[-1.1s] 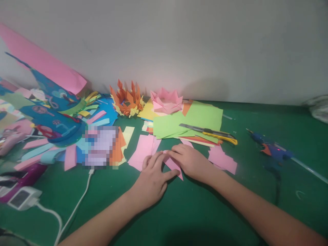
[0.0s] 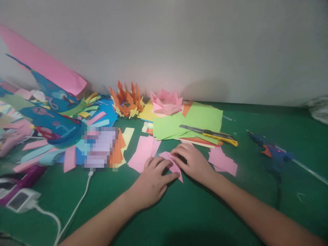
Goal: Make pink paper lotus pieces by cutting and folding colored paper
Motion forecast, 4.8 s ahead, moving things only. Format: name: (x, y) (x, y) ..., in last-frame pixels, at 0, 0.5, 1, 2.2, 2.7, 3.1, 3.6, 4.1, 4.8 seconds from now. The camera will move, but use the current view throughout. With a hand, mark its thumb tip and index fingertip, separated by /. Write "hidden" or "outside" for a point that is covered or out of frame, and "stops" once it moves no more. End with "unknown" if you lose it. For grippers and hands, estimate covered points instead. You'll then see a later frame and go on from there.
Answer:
left hand: (164, 179)/(180, 176) (162, 158)/(159, 159) (164, 156)/(163, 159) (162, 163)/(170, 159) (163, 163)/(168, 159) (164, 164)/(166, 161) (164, 170)/(168, 162) (165, 163)/(169, 164) (168, 165)/(165, 167)

